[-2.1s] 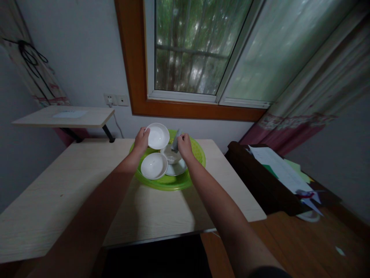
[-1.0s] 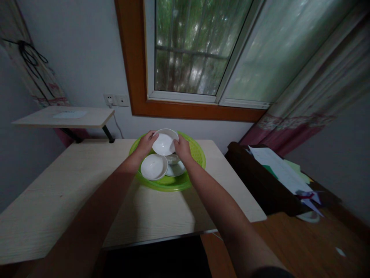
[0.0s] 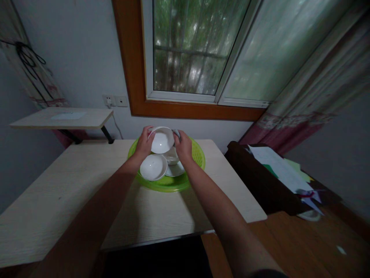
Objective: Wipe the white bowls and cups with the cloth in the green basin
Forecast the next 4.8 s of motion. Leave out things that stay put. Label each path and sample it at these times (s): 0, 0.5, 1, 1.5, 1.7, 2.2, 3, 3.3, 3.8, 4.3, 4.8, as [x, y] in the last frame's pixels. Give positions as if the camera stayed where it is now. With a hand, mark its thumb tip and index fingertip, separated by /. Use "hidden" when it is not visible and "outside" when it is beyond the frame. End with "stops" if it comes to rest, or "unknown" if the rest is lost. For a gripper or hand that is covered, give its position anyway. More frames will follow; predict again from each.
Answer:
small grey cloth: [177, 135] [168, 144] [154, 145] [166, 139] [161, 142] [157, 143] [162, 143] [167, 140] [153, 144] [165, 138] [154, 143]
left hand: [154, 133]/[154, 128] [152, 132]/[150, 129] [151, 131]/[148, 129] [152, 131]/[152, 129] [153, 132]/[152, 129] [152, 131]/[153, 128] [150, 130]/[151, 132] [151, 133]/[148, 135] [149, 132]/[148, 129] stops
right hand: [174, 134]/[172, 133] [170, 138]/[169, 136] [155, 152]/[151, 145] [159, 147]/[159, 144] [156, 150]/[154, 146] [158, 152]/[154, 147] [163, 150]/[156, 147] [166, 148]/[163, 148] [155, 154]/[152, 147] [160, 147]/[160, 144] [154, 153]/[151, 146]

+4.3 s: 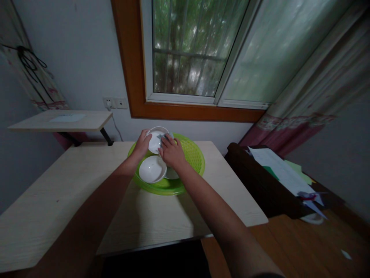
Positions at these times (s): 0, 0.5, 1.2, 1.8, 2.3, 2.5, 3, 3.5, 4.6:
small grey cloth: [164, 140] [153, 145] [161, 139] [155, 141] [162, 139] [162, 141] [154, 143] [155, 140] [161, 137]
right hand: [158, 149]/[159, 146] [153, 155]/[150, 148] [154, 151]/[160, 150] [150, 158]/[150, 147] [152, 156]/[160, 143] [154, 154]/[161, 149] [156, 158]/[151, 148] [158, 153]/[152, 148] [167, 146]/[163, 144]

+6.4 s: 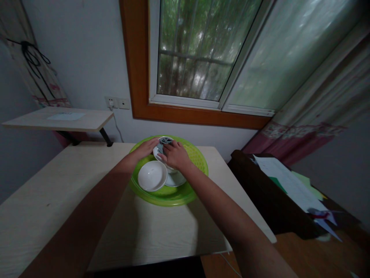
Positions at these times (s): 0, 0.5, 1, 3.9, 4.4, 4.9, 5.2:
small grey cloth: [164, 144] [159, 154] [164, 147] [163, 147] [164, 148] stops
right hand: [158, 155]/[163, 149] [159, 156]/[161, 157] [161, 155]/[161, 150] [161, 153]/[165, 151] [168, 150]/[165, 147] [172, 149]/[172, 149] [171, 153]/[172, 151]

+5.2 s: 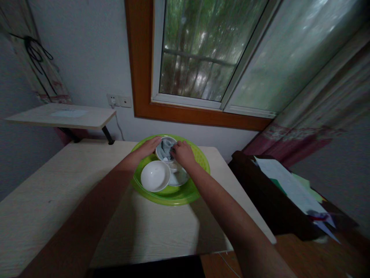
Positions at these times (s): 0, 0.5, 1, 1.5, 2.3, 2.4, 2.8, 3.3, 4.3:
small grey cloth: [168, 148] [170, 148] [194, 141] [171, 155] [164, 152] [163, 153] [168, 159] [160, 151] [165, 149]
right hand: [172, 152]/[174, 150] [179, 143]/[180, 144] [200, 134]/[204, 132] [172, 147]/[173, 152] [158, 164]/[155, 153] [159, 162]/[155, 154] [163, 152]/[161, 160] [160, 158]/[155, 148] [160, 158]/[159, 152]

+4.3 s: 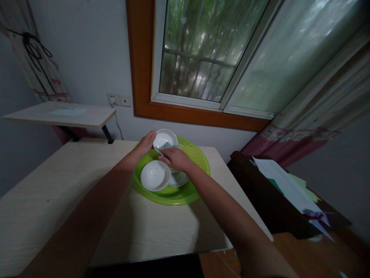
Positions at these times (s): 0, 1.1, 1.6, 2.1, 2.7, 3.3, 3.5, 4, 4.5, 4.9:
white ceramic bowl: [165, 141] [166, 146] [170, 143] [169, 142] [173, 140] [168, 146] [172, 142] [169, 144] [174, 139] [170, 143]
small grey cloth: [165, 148] [175, 147] [178, 147] [176, 148] [175, 147] [176, 148] [177, 148] [172, 152] [175, 149] [173, 152]
left hand: [157, 132]/[160, 135] [161, 135]/[164, 134] [165, 140]/[165, 133] [159, 146]/[163, 135] [165, 148]/[163, 129] [158, 146]/[165, 137] [164, 145]/[164, 131] [158, 147]/[164, 136] [166, 149]/[165, 130] [159, 146]/[164, 134]
right hand: [160, 158]/[159, 152] [176, 147]/[176, 144] [179, 143]/[178, 144] [177, 144]/[177, 144] [177, 143]/[175, 146] [178, 144]/[178, 143] [179, 143]/[178, 144] [174, 146]/[175, 150] [177, 144]/[174, 147] [175, 145]/[175, 151]

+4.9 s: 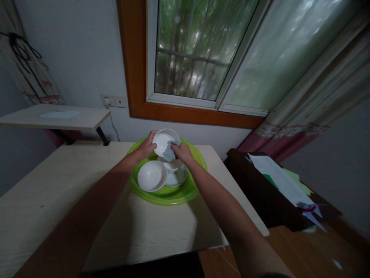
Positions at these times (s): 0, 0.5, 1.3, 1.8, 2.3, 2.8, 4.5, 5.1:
white ceramic bowl: [166, 143] [163, 144] [157, 138] [158, 141] [159, 141] [159, 142] hidden [160, 144]
small grey cloth: [170, 151] [170, 148] [161, 147] [164, 143] [164, 148] [165, 149] [165, 147] [164, 146]
left hand: [156, 146]/[160, 134] [153, 139]/[155, 135] [149, 133]/[150, 134] [151, 135]/[153, 136] stops
right hand: [172, 145]/[171, 151] [169, 142]/[178, 137] [164, 150]/[161, 150] [165, 148]/[164, 146] [167, 146]/[164, 149] [166, 148]/[166, 151] [165, 147]/[164, 144] [165, 149]/[164, 147]

